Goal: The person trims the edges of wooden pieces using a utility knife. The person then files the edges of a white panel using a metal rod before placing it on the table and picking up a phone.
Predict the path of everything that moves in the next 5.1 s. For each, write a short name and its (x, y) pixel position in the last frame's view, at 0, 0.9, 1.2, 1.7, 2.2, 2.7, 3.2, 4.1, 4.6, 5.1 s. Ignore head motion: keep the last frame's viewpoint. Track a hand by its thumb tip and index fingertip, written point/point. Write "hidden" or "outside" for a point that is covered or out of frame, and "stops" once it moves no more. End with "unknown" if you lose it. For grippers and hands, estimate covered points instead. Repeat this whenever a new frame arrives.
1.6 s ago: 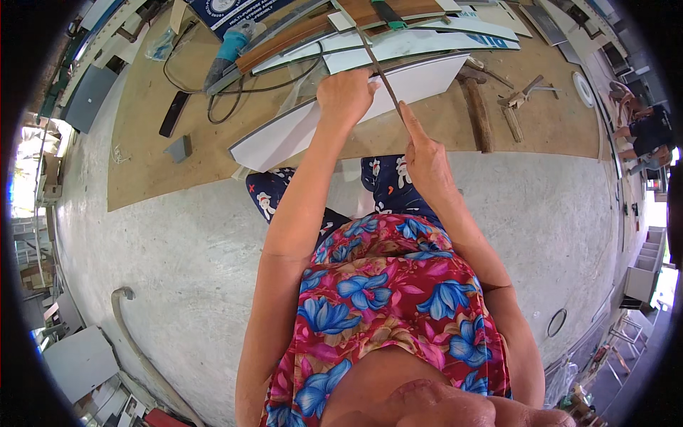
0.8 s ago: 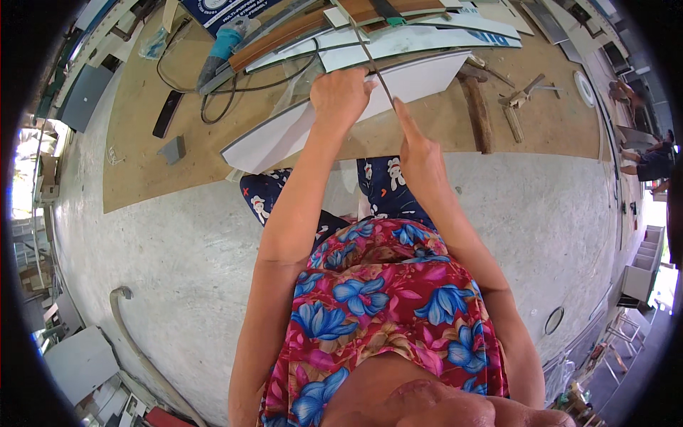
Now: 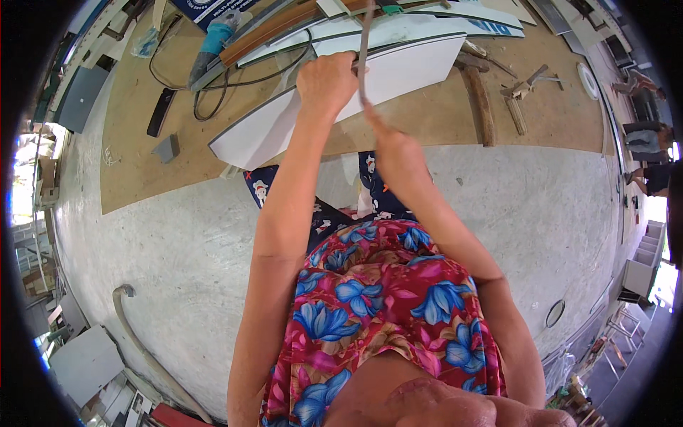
white panel with dark edge: (336, 101) (355, 91) (359, 88) (361, 81) (344, 91) (340, 98) stops
flat metal file: (364, 56) (530, 87) (557, 98) (539, 107) stops
long file with wrapped handle: (533, 78) (533, 78) (533, 78) (533, 73) (504, 35) (378, 73) (371, 60) (373, 76) (369, 59) (357, 43)
left hand: (366, 73)/(351, 65) (364, 75)/(346, 64) (363, 79)/(345, 68) (355, 79)/(339, 70) (355, 78)/(341, 66) (370, 80)/(357, 74) (369, 78)/(358, 77) stops
right hand: (389, 146)/(376, 104) (457, 140)/(462, 100) (543, 119)/(549, 110) (510, 86)/(518, 94) (498, 91)/(492, 100) (411, 136)/(408, 104) (392, 127)/(395, 109) (398, 130)/(395, 111) (397, 122)/(399, 113) (387, 109)/(388, 99)

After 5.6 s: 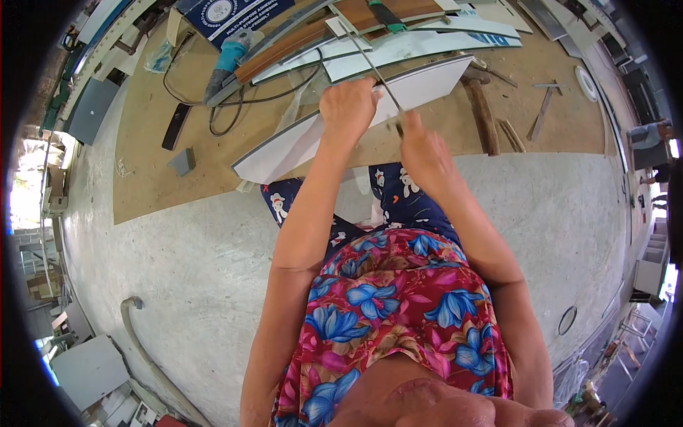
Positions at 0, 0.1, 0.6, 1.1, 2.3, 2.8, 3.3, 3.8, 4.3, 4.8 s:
long file with wrapped handle: (379, 77) (365, 56) (381, 86) (365, 57) (376, 84) (378, 83) (386, 87) (394, 86) (390, 95) (392, 102)
left hand: (377, 97)/(369, 91) (378, 98)/(370, 92) (377, 95)/(366, 91) (377, 96)/(367, 94) (371, 87)/(353, 78) (373, 90)/(354, 83) (374, 95)/(357, 89) (372, 94)/(358, 83) (376, 95)/(362, 86) (375, 95)/(362, 91)
right hand: (409, 133)/(409, 128) (403, 121)/(403, 116) (408, 138)/(409, 128) (399, 114)/(399, 110) (402, 144)/(401, 129) (407, 148)/(407, 133) (420, 153)/(416, 127) (424, 158)/(428, 135) (416, 162)/(419, 136) (418, 169)/(421, 141)

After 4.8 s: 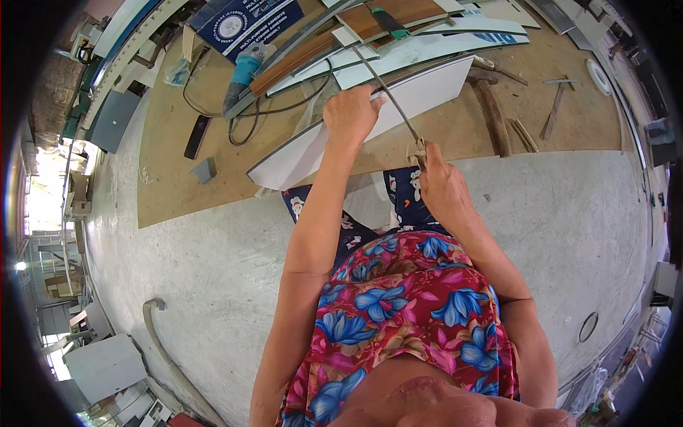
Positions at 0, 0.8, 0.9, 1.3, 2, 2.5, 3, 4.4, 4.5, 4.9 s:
white panel with dark edge: (363, 117) (365, 113) (368, 112) (371, 111) (388, 110) (395, 106) (404, 91) (382, 132) (381, 134) (381, 120)
long file with wrapped handle: (397, 108) (395, 115) (411, 125) (456, 80) (507, 79) (505, 64) (511, 57) (482, 66) (480, 68) (503, 69)
left hand: (383, 101)/(370, 98) (380, 100)/(365, 98) (382, 99)/(367, 95) (381, 98)/(368, 88) (352, 98)/(347, 95) (331, 100)/(331, 105) (334, 82)/(334, 85) (352, 152)/(371, 135) (356, 150)/(372, 134) (396, 125)/(389, 116)
right hand: (425, 173)/(427, 145) (422, 176)/(424, 150) (443, 193)/(444, 164) (473, 164)/(480, 137) (506, 136)/(496, 121) (493, 115)/(490, 107) (499, 113)/(497, 115) (490, 108)/(474, 94) (485, 108)/(473, 98) (490, 114)/(488, 107)

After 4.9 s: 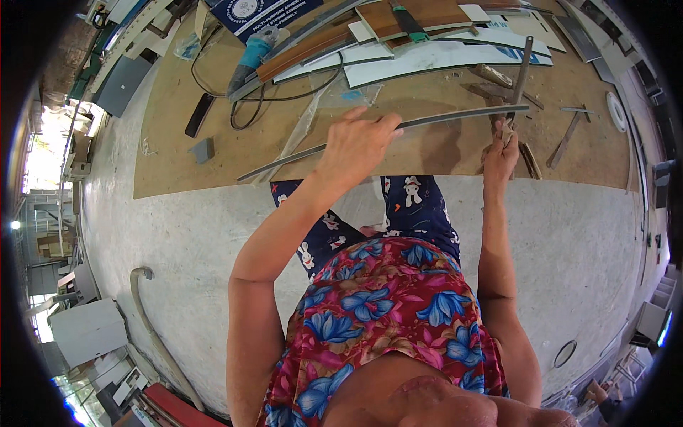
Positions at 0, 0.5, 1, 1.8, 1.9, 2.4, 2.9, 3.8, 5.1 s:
white panel with dark edge: (382, 128) (379, 112) (378, 109) stops
long file with wrapped handle: (519, 90) (440, 86) (414, 97) (417, 104) (417, 104) (420, 107) (418, 105) (410, 97) (392, 56)
left hand: (396, 135)/(390, 124) (400, 104)/(392, 94) (381, 107)/(376, 94) stops
right hand: (498, 134)/(497, 126) (455, 156)/(455, 136) (433, 166)/(437, 142) (436, 176)/(442, 148) (438, 176)/(443, 148) (439, 178)/(445, 151) (437, 176)/(444, 150) (425, 152)/(431, 132) (412, 123)/(415, 110)

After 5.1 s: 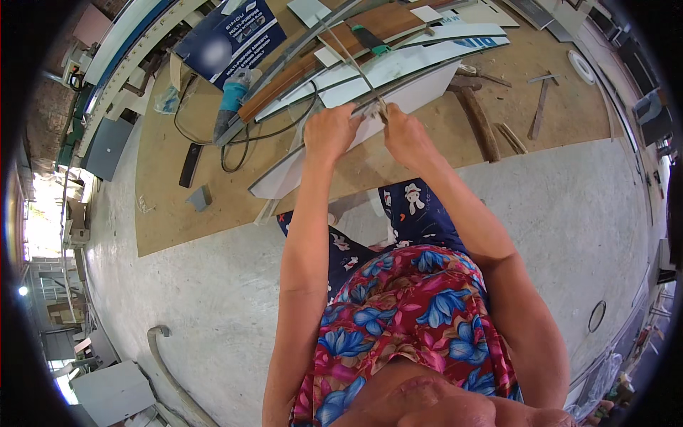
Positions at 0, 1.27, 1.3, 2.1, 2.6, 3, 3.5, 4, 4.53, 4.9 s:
white panel with dark edge: (357, 123) (340, 118) (340, 115) (338, 123) (344, 124) (347, 122) stops
long file with wrapped handle: (361, 73) (373, 89) (368, 83) (354, 87) (360, 92) (357, 91) (355, 95) (348, 91) (355, 83) (354, 82)
green and black utility knife: (370, 39) (370, 39) (370, 39) (370, 39) (370, 39) (353, 71) (372, 56) (466, 73) stops
left hand: (359, 119)/(350, 111) (343, 102)/(324, 96) (339, 102)/(320, 96) (328, 115)/(312, 99) (331, 119)/(314, 101) (338, 81)/(324, 81) (337, 68)/(339, 71) (440, 76)/(439, 81) (328, 107)/(315, 102) (338, 105)/(316, 100)
right hand: (393, 131)/(393, 118) (400, 138)/(398, 130) (398, 136)/(397, 130) (382, 125)/(382, 118) (385, 128)/(384, 113) (384, 129)/(385, 113) (380, 130)/(380, 115) (374, 130)/(375, 123) (381, 120)/(380, 112) (383, 122)/(381, 112)

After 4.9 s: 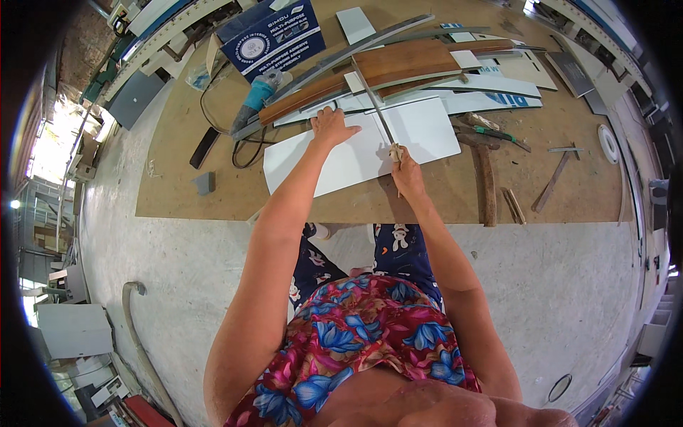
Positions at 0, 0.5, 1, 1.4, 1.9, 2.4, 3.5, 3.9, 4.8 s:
white panel with dark edge: (361, 145) (363, 150) (365, 155) (363, 159) (362, 159) (362, 159) (364, 159) stops
long file with wrapped handle: (379, 113) (394, 120) (386, 123) (384, 115) (406, 161) (395, 146) (408, 171) (385, 117) (386, 121)
left hand: (358, 131)/(340, 120) (367, 138)/(356, 128) (378, 150)/(370, 139) (382, 150)/(373, 140) (384, 149)/(373, 142) (382, 146)/(371, 140) (382, 146)/(371, 136) (387, 155)/(377, 147) (382, 149)/(370, 144)
right hand: (396, 160)/(397, 149) (406, 179)/(410, 163) (406, 189)/(408, 166) (403, 178)/(407, 158) (421, 231)/(428, 207) (416, 205)/(419, 183) (430, 239)/(433, 220) (410, 171)/(412, 162) (412, 179)/(413, 168)

